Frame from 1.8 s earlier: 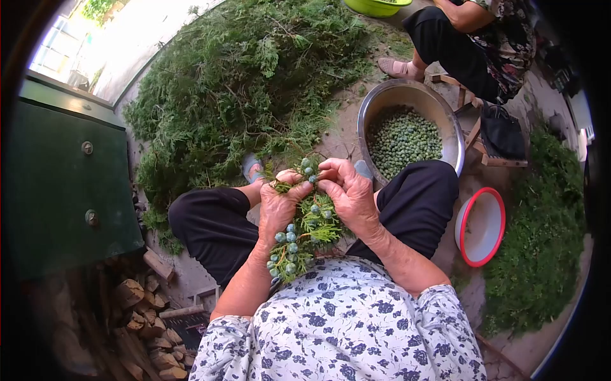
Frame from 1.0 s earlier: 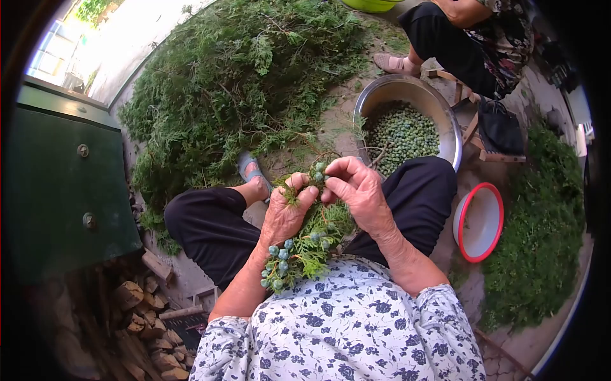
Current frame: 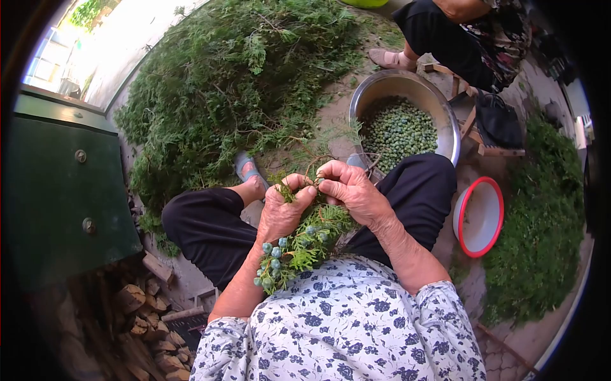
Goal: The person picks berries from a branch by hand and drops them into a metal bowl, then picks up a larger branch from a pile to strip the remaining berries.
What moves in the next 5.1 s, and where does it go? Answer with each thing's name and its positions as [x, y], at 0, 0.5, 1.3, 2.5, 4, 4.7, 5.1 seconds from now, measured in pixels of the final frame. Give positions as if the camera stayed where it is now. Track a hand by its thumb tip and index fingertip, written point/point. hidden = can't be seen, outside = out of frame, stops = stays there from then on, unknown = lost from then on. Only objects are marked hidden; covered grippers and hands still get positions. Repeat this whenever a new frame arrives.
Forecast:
cypress branch with berries: [309, 224] [305, 219] [293, 216] [298, 220] [294, 219] [300, 222] [295, 224]
left hand: [314, 189]/[315, 191] [299, 182]/[300, 184] [266, 170]/[287, 180] [298, 184]/[303, 179] [286, 184]/[285, 190] [300, 189]/[300, 197] [292, 185]/[296, 186]
right hand: [321, 183]/[321, 181] [387, 136]/[382, 135] [310, 179]/[311, 163] [314, 176]/[313, 160] [326, 167]/[321, 163] [314, 182]/[311, 172] [345, 147]/[338, 145]

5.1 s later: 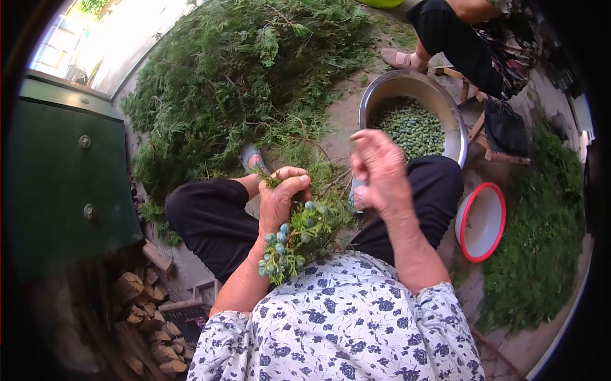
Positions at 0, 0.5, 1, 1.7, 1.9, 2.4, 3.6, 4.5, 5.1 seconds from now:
cypress branch with berries: [304, 217] [303, 211] [302, 211] [309, 197] [312, 203] [316, 203] [314, 201] [311, 200] [307, 202]
left hand: [303, 177]/[307, 179] [296, 166]/[301, 170] [295, 165]/[294, 159] [321, 190]/[316, 179] [325, 193]/[318, 184] [315, 187]/[311, 186] [303, 182]/[303, 179] [310, 184]/[313, 163] [310, 185]/[303, 157]
right hand: [359, 142]/[352, 139] [333, 185]/[333, 171] [323, 199]/[313, 176] [337, 170]/[330, 163] [335, 170]/[326, 164] [363, 146]/[350, 146] [373, 144]/[367, 136] [326, 200]/[322, 185] [326, 193]/[328, 180]

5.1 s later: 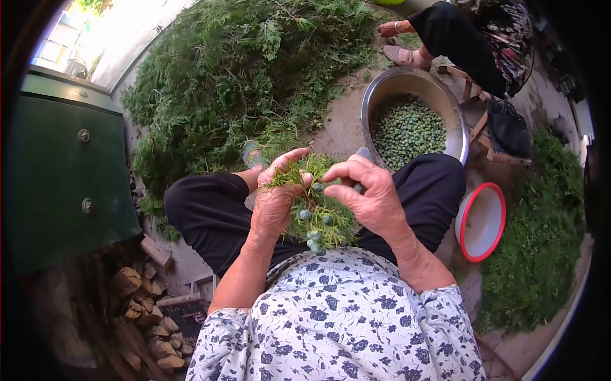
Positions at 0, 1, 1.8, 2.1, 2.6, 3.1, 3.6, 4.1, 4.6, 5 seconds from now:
cypress branch with berries: [309, 198] [295, 185] [308, 187] [312, 187] [313, 188] [315, 191] [315, 190] [303, 176] [298, 174] [310, 177]
left hand: [313, 180]/[306, 152] [263, 158]/[260, 142] [308, 180]/[306, 169] [323, 188]/[320, 154] [320, 180]/[322, 170] [322, 186]/[323, 180] [318, 185]/[320, 184] [276, 164]/[282, 162] [258, 151]/[264, 150] [298, 167]/[303, 154]
right hand: [330, 189]/[332, 176] [438, 136]/[441, 119] [340, 165]/[335, 158] [322, 177]/[320, 166] [330, 178]/[327, 155] [325, 183]/[325, 170] [320, 180]/[316, 172] [439, 127]/[441, 110] [332, 184]/[316, 174] [327, 173]/[325, 165]

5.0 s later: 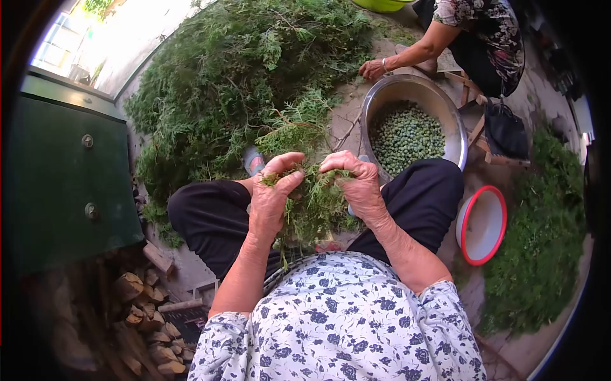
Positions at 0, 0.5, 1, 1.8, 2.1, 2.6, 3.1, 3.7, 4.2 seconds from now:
cypress branch with berries: [309, 183] [317, 185] [314, 178] [317, 177] [320, 173] [316, 177] [315, 179] [299, 181] [295, 190]
left hand: [298, 174]/[303, 161] [323, 186]/[326, 169] [303, 185]/[310, 174] [306, 195]/[314, 181] [311, 192]/[319, 181] [310, 193]/[316, 182] [310, 193]/[314, 182] [267, 162]/[274, 164] [277, 157]/[278, 162]
right hand: [326, 179]/[324, 171] [328, 180]/[324, 171] [346, 160]/[344, 151] [336, 179]/[334, 165] [340, 173]/[341, 159] [362, 153]/[362, 148] [324, 186]/[323, 168] [427, 137]/[427, 125] [308, 185]/[302, 181]

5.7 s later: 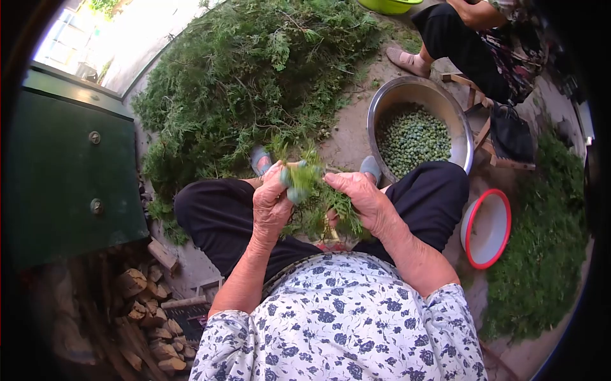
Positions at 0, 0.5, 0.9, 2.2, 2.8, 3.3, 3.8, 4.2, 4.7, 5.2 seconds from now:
cypress branch with berries: [313, 192] [325, 197] [332, 201] [309, 187] [321, 197] [330, 199] [332, 204] [337, 205] stops
left hand: [304, 193]/[306, 180] [296, 184]/[296, 174] [307, 211]/[325, 198] [297, 167]/[302, 162] [311, 177]/[313, 179] [323, 185]/[327, 185] [328, 187]/[332, 186] [333, 188]/[335, 189] [336, 194]/[330, 194] [331, 199]/[325, 197]
right hand: [330, 175]/[324, 188] [342, 168]/[330, 171] [348, 167]/[333, 167] [325, 150]/[328, 132] [332, 163]/[335, 150] [362, 139]/[347, 142] [344, 168]/[338, 162] [360, 160]/[358, 152] [420, 140]/[423, 131] [411, 140]/[404, 143]

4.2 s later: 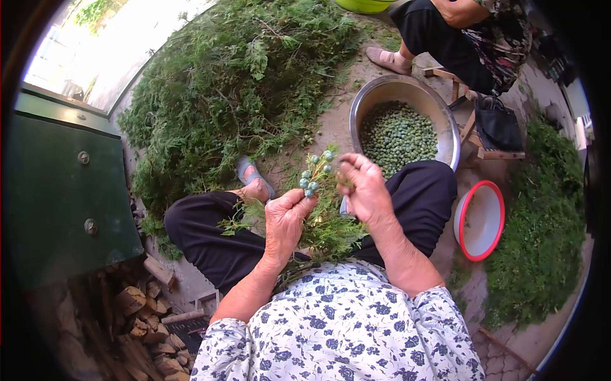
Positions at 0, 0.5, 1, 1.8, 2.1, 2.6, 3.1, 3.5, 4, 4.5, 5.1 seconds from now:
left hand: [314, 198]/[315, 198] [317, 204]/[311, 204] [313, 209]/[306, 207] [317, 209]/[312, 207] [306, 204]/[301, 203] [312, 206]/[309, 203] [314, 203]/[312, 200] [315, 205]/[311, 203] [312, 195]/[308, 193] [315, 190]/[311, 194] [316, 192]/[314, 191]
right hand: [340, 168]/[337, 160] [400, 142]/[403, 133] [391, 143]/[383, 147] [342, 172]/[339, 171] [364, 169]/[359, 174] [366, 168]/[357, 180] [318, 202]/[325, 175] [324, 194]/[323, 182] [429, 116]/[429, 106] [326, 198]/[326, 180] [354, 170]/[348, 163]

